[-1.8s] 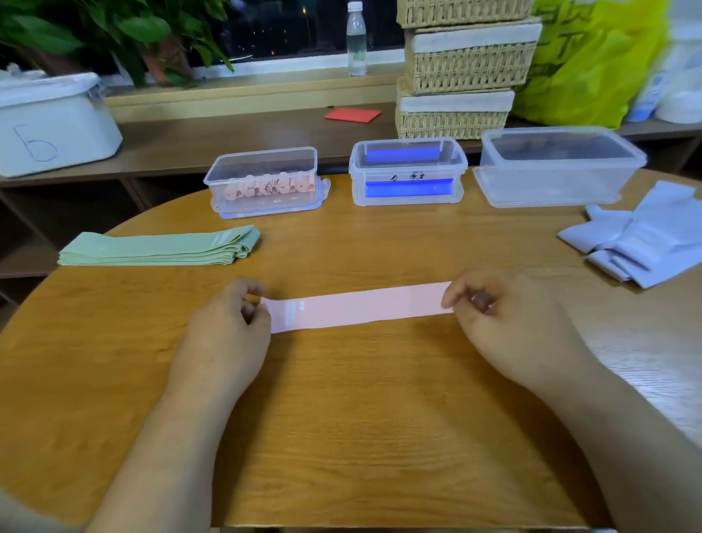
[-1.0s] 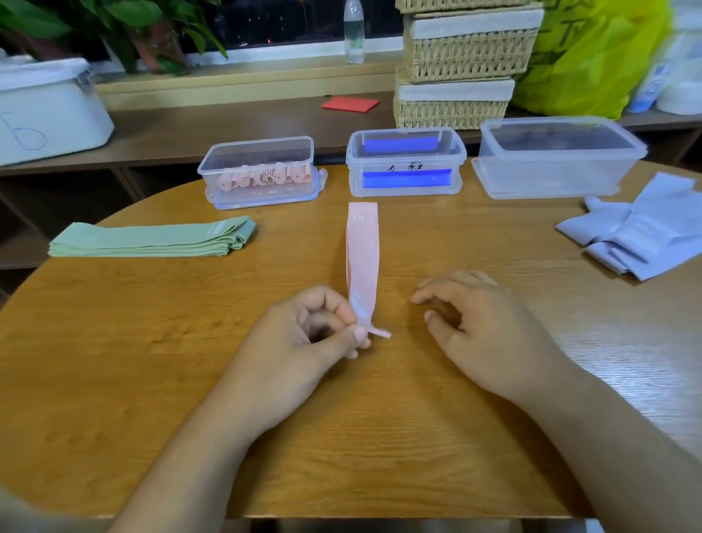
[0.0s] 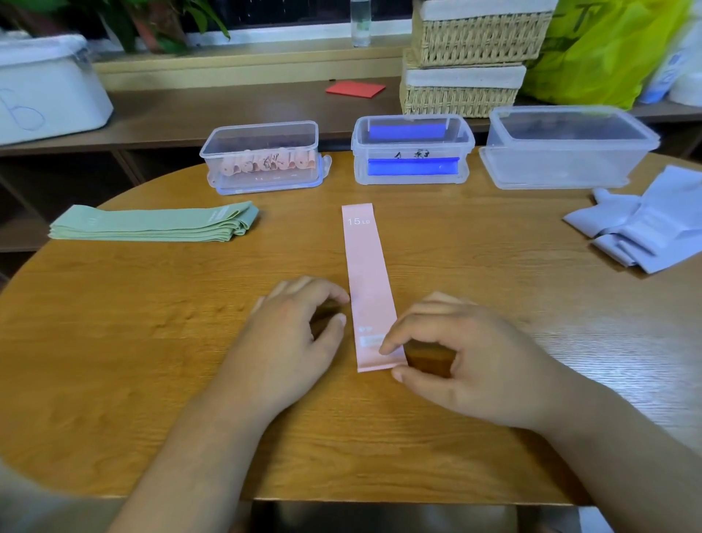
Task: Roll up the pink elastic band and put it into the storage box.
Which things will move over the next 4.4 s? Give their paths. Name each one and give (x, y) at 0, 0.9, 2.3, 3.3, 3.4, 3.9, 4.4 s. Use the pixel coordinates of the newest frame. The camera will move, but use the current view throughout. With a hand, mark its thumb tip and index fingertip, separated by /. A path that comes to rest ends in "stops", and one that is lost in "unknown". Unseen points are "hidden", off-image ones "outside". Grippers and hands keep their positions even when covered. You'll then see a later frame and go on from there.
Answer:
pink elastic band: (369, 284) (366, 281) (367, 283) (366, 274) (367, 274) (366, 269) (367, 263)
left hand: (341, 314)/(349, 297) (370, 368)/(381, 355) (379, 371)/(377, 352) (363, 351)/(370, 327) (363, 353)/(375, 333) (350, 345)/(370, 313) (329, 332)/(356, 290)
right hand: (397, 373)/(385, 352) (396, 362)/(385, 354) (402, 365)/(381, 360) (411, 341)/(375, 329) (411, 341)/(377, 327) (417, 339)/(382, 330) (395, 320)/(381, 313)

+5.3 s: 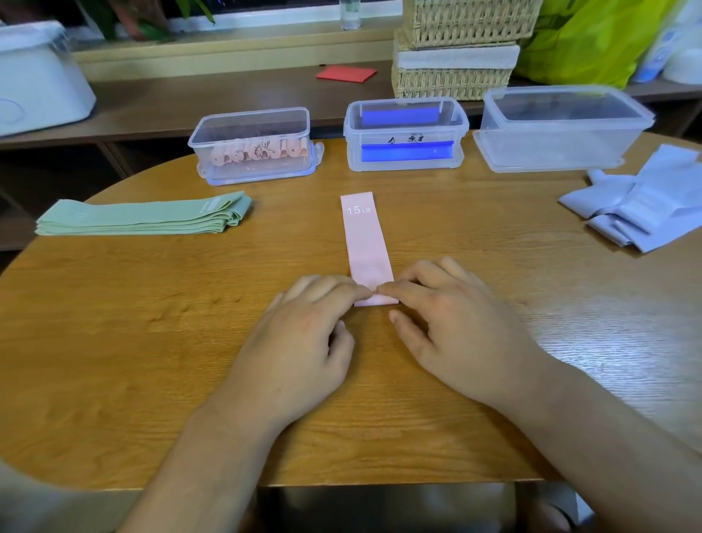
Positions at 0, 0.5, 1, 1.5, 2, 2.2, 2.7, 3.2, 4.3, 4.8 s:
pink elastic band: (367, 251) (366, 244) (375, 266) (375, 260) (374, 256) (372, 252) (380, 265) (383, 271) (384, 260) (386, 287)
left hand: (337, 326)/(369, 291) (331, 313)/(353, 269) (329, 329)/(372, 298) (334, 326)/(373, 290) (340, 325)/(377, 288) (342, 321)/(369, 267) (340, 320)/(364, 261) (340, 325)/(374, 283) (345, 322)/(373, 264) (349, 336)/(387, 306)
right hand: (395, 312)/(377, 285) (393, 290)/(379, 280) (410, 321)/(392, 308) (413, 305)/(386, 291) (434, 300)/(400, 294) (426, 301)/(395, 282) (405, 309)/(396, 295) (412, 304)/(395, 295) (407, 288)/(394, 275) (411, 314)/(397, 297)

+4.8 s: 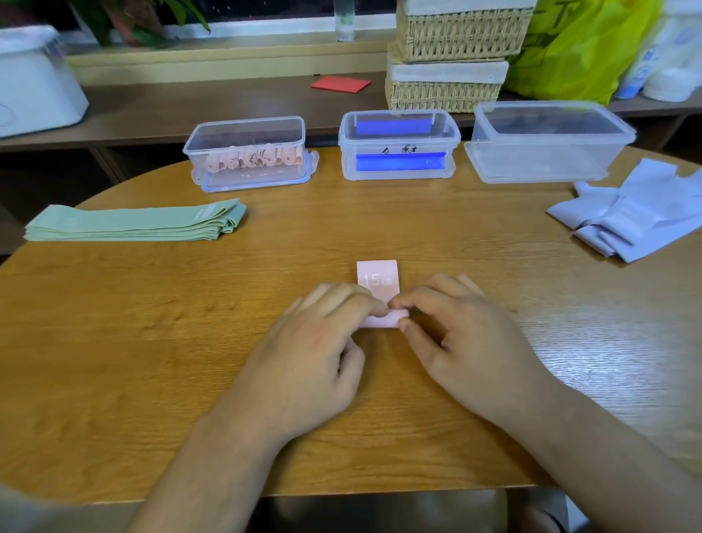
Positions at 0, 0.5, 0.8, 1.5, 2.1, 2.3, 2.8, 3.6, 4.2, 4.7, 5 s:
pink elastic band: (381, 296) (381, 288) (382, 284) (377, 270) (373, 273) (386, 266) (365, 293) (374, 283) (304, 247) (182, 105) (205, 121)
left hand: (344, 343)/(382, 314) (347, 337)/(379, 292) (345, 336)/(377, 276) (341, 324)/(353, 248) (331, 284)/(338, 233) (368, 315)/(358, 236) (387, 325)/(361, 259) (348, 294)/(353, 257) (275, 253)/(282, 235) (159, 239)/(150, 216) (174, 238)/(161, 211)
right hand: (405, 322)/(391, 305) (433, 314)/(399, 301) (431, 324)/(389, 293) (401, 298)/(386, 267) (390, 267)/(379, 271) (400, 266)/(374, 266) (381, 287)/(351, 291) (374, 294)/(367, 277) (297, 261)/(296, 243) (168, 107)/(179, 114) (201, 122)/(213, 121)

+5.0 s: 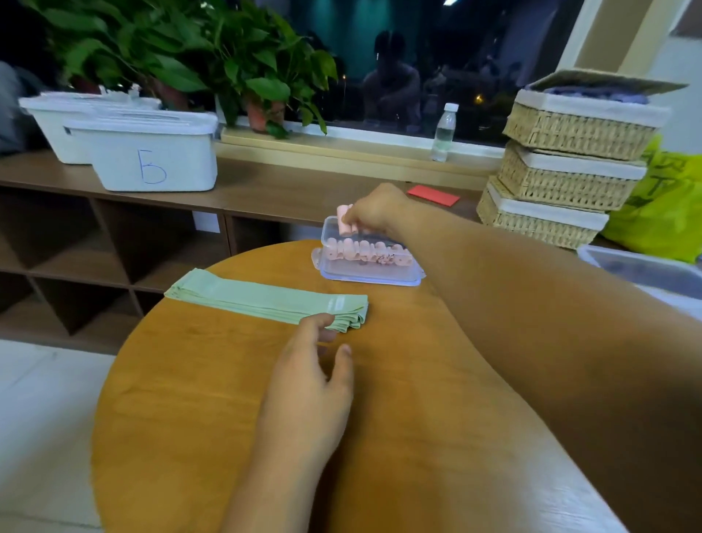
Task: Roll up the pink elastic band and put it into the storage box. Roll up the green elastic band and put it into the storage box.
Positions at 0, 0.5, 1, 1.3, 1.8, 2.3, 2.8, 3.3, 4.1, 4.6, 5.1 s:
pink elastic band: (346, 220) (339, 236) (332, 251) (335, 256) stops
green elastic band: (264, 295) (264, 295) (264, 295) (264, 295) (264, 295) (264, 295) (264, 295) (276, 295) (538, 387) (574, 441) (579, 443)
left hand: (346, 342)/(338, 313) (356, 338)/(345, 309) (359, 337)/(348, 308) (361, 334)/(348, 304) (363, 337)/(351, 308) (416, 355)/(408, 320) (382, 354)/(372, 319) (400, 326)/(381, 301) (563, 473)/(571, 462) (548, 473)/(551, 448) (546, 486)/(549, 439)

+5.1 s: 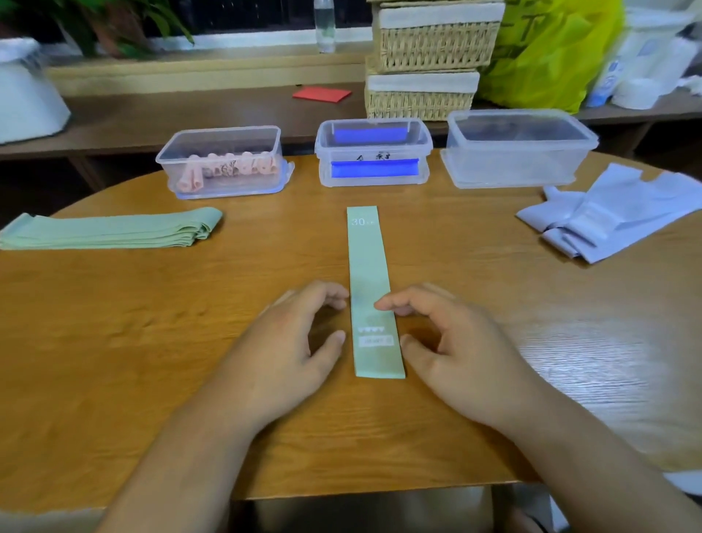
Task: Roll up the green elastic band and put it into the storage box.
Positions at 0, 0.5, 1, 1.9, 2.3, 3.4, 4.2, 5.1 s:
green elastic band: (370, 288) (366, 286) (366, 280) (367, 287) (368, 285) (367, 278) (367, 269) (367, 284)
left hand: (345, 331)/(349, 292) (365, 371)/(366, 342) (363, 345)/(377, 332) (361, 378)/(369, 369) (365, 370)/(371, 359) (346, 351)/(368, 336) (349, 346)/(370, 314) (324, 349)/(364, 313)
right hand: (403, 336)/(377, 307) (383, 358)/(373, 323) (387, 342)/(381, 332) (391, 376)/(384, 368) (390, 366)/(381, 362) (403, 350)/(376, 339) (396, 335)/(381, 303) (394, 343)/(376, 327)

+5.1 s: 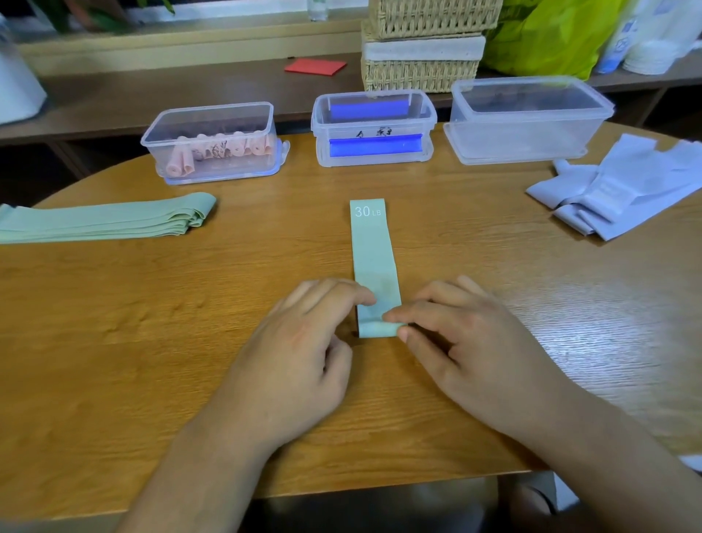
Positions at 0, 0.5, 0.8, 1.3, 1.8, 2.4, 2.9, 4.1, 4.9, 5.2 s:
green elastic band: (374, 269) (374, 264) (373, 256) (366, 273) (365, 284) (365, 278) (362, 273) (364, 268) (368, 303) (370, 302)
left hand: (331, 339)/(372, 300) (338, 336)/(376, 307) (339, 332)/(368, 281) (327, 304)/(346, 265) (329, 322)/(374, 292) (356, 314)/(362, 315) (353, 300)/(359, 303) (361, 319)/(356, 273) (343, 324)/(382, 305) (352, 321)/(378, 309)
right hand: (404, 330)/(385, 314) (430, 314)/(402, 299) (412, 319)/(391, 295) (396, 329)/(383, 310) (402, 344)/(389, 326) (398, 320)/(380, 307) (419, 327)/(387, 318) (389, 316)/(383, 292) (398, 360)/(385, 339) (399, 357)/(384, 335)

